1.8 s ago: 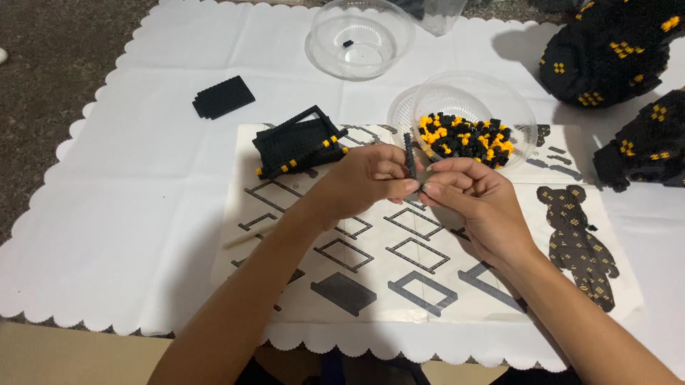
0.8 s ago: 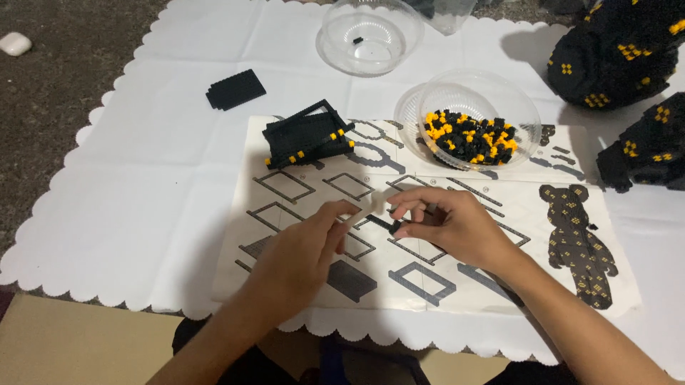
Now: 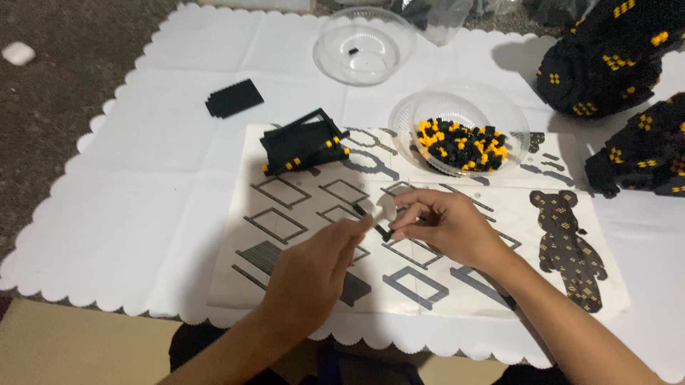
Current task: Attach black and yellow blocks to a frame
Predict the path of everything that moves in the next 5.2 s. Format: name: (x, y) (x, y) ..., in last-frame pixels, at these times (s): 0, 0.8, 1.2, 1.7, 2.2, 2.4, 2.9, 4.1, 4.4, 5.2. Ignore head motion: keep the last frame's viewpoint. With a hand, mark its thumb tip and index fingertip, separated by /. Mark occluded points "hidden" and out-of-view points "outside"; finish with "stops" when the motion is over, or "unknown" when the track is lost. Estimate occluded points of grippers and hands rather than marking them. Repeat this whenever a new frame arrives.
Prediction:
black block frame strip: (374, 222) (373, 225) (374, 226) (375, 226) (374, 223) (376, 227) (375, 224) (379, 224) (387, 192) (406, 168)
small white mallet: (368, 220) (359, 223) (355, 215) (361, 212) (368, 228) (356, 208) (373, 225) (364, 210) (285, 197) (244, 226)
left hand: (357, 241)/(369, 223) (343, 233)/(356, 226) (340, 226)/(349, 219) (345, 235)/(359, 205) (346, 240)/(361, 227) (343, 215)/(346, 210) (353, 238)/(373, 221) (334, 224)/(346, 217) (281, 208)/(287, 199) (403, 172)/(408, 167)
right hand: (394, 232)/(386, 209) (396, 236)/(382, 208) (394, 237)/(384, 209) (392, 235)/(385, 214) (394, 234)/(385, 212) (394, 237)/(385, 213) (394, 236)/(385, 210) (403, 240)/(386, 213) (413, 220)/(406, 185) (420, 202)/(427, 172)

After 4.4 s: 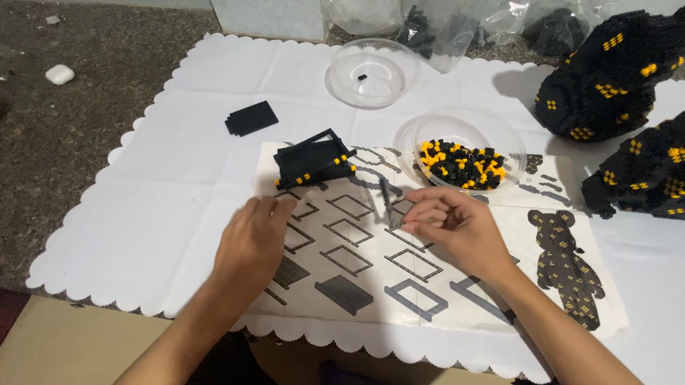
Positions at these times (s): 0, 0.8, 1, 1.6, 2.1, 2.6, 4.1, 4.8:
black block frame strip: (386, 203) (405, 182) (409, 178) (410, 176) (410, 176) (408, 176) (407, 176) (425, 192)
small white mallet: (291, 205) (252, 230) stops
left hand: (287, 216)/(293, 208) (401, 185)/(406, 180) (402, 193)/(405, 184) (398, 188)/(405, 176) (397, 186)/(405, 179) (397, 187)/(404, 179) (400, 198)/(405, 186) (420, 201)/(422, 203)
right hand: (410, 231)/(404, 197) (418, 214)/(424, 186) (422, 211)/(431, 186) (420, 209)/(430, 184) (422, 208)/(431, 183) (423, 207)/(431, 181) (413, 211)/(420, 186) (467, 167)/(455, 165)

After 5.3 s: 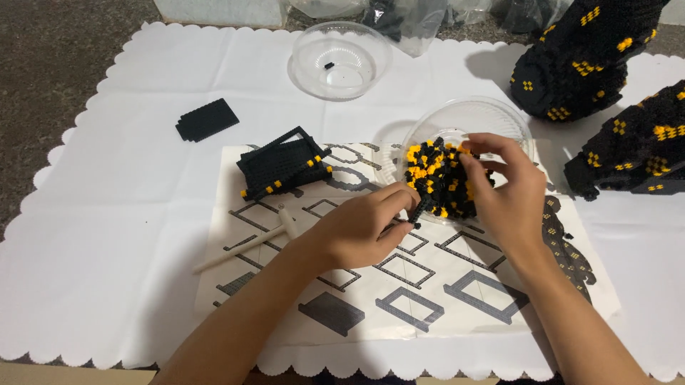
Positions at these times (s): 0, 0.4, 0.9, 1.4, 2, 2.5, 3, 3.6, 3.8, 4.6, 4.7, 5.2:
black block frame strip: (418, 211) (421, 212) (420, 205) (394, 178) (377, 158) (363, 148) (365, 149) (425, 180) (428, 178) (426, 169) stops
clear bowl of black and yellow blocks: (467, 158) (467, 158) (470, 155) (470, 140) stops
small black block: hidden hidden hidden (458, 162) hidden hidden hidden (401, 205) (402, 198) (406, 185) (407, 188) (408, 194)
left hand: (403, 225)/(409, 217) (409, 226)/(412, 215) (411, 223)/(410, 211) (396, 202)/(393, 202) (386, 183)/(385, 186) (375, 168)/(375, 171) (375, 171)/(377, 171) (396, 197)/(404, 186) (406, 211)/(408, 180) (396, 186)/(399, 177) (394, 190)/(398, 178) (401, 193)/(405, 179)
right hand: (462, 155)/(470, 136) (454, 160)/(447, 145) (463, 154)/(460, 138) (468, 156)/(455, 163) (404, 246)/(399, 262) (391, 228)/(391, 241) (398, 212)/(393, 220) (407, 195)/(395, 211) (411, 192)/(398, 208) (417, 193)/(404, 200) (417, 196)/(406, 200) (423, 198)/(411, 201)

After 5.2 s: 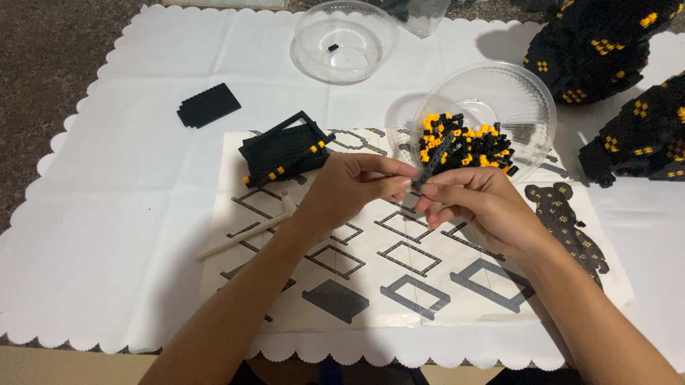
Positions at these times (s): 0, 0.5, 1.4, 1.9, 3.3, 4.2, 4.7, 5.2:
black block frame strip: (432, 163) (433, 163) (430, 167) (377, 208) (376, 199) (370, 204) (370, 203) (372, 209)
small white mallet: (255, 230) (255, 230) (255, 230) (264, 226) (361, 226) (365, 223) (366, 225) (370, 208)
left hand: (408, 184)/(412, 169) (408, 185)/(413, 174) (400, 174)/(411, 170) (262, 241)/(255, 213) (332, 243)/(360, 207) (333, 241)/(363, 208) (333, 244)/(362, 207) (336, 237)/(358, 202)
right hand: (431, 189)/(418, 192) (430, 190)/(418, 191) (425, 195)/(414, 200) (387, 234)/(380, 223) (388, 231)/(384, 216) (389, 232)/(385, 203) stops

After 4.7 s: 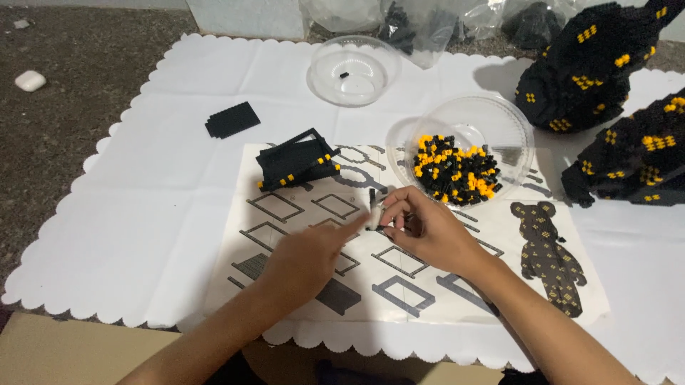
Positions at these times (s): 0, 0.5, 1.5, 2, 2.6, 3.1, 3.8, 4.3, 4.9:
black block frame strip: (372, 209) (375, 215) (375, 217) (375, 210) (375, 202) (408, 178) (398, 178) (391, 171) (371, 148)
small white mallet: (366, 222) (371, 207) (378, 208) (373, 217) (304, 219) (233, 220) stops
left hand: (338, 243)/(365, 212) (341, 235)/(362, 205) (344, 236)/(367, 207) (340, 238)/(364, 211) (351, 160)/(358, 151) (375, 191)/(366, 207) (392, 191)/(394, 186) (390, 179)/(388, 186) (372, 155)/(373, 166)
right hand: (389, 235)/(385, 209) (390, 235)/(386, 210) (392, 235)/(388, 204) (391, 235)/(387, 203) (391, 232)/(390, 197) (418, 210)/(427, 172) (410, 213)/(417, 174) (504, 146)/(510, 139) (460, 182)/(456, 165)

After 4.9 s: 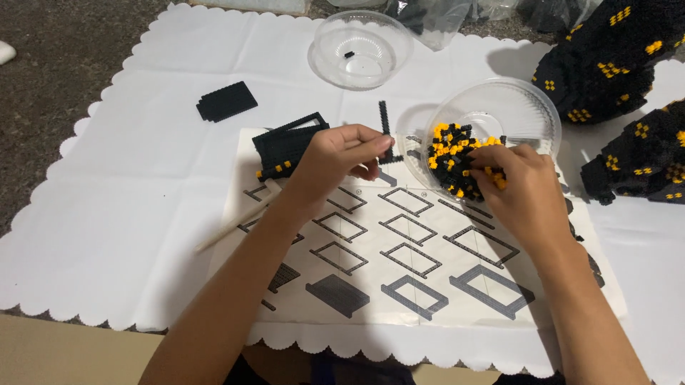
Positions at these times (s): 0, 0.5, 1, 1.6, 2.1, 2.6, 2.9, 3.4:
black block frame strip: (386, 134) (388, 135) (398, 145) (426, 173) (436, 166) (457, 149) (463, 142) (462, 144)
small yellow block: hidden hidden (466, 157) (400, 205) (410, 192) (411, 179) (412, 171) (414, 159)
left hand: (388, 141)/(387, 155) (388, 143)/(390, 155) (399, 153)/(396, 166) (418, 193)/(416, 189) (414, 203)/(419, 179) (381, 125)/(383, 126) (379, 126)/(379, 120) (405, 167)/(408, 157)
right hand: (476, 172)/(473, 154) (475, 154)/(469, 152) (489, 144)/(461, 148) (415, 208)/(404, 205) (431, 186)/(408, 199) (450, 169)/(423, 171) (459, 168)/(438, 172) (458, 170)/(441, 175)

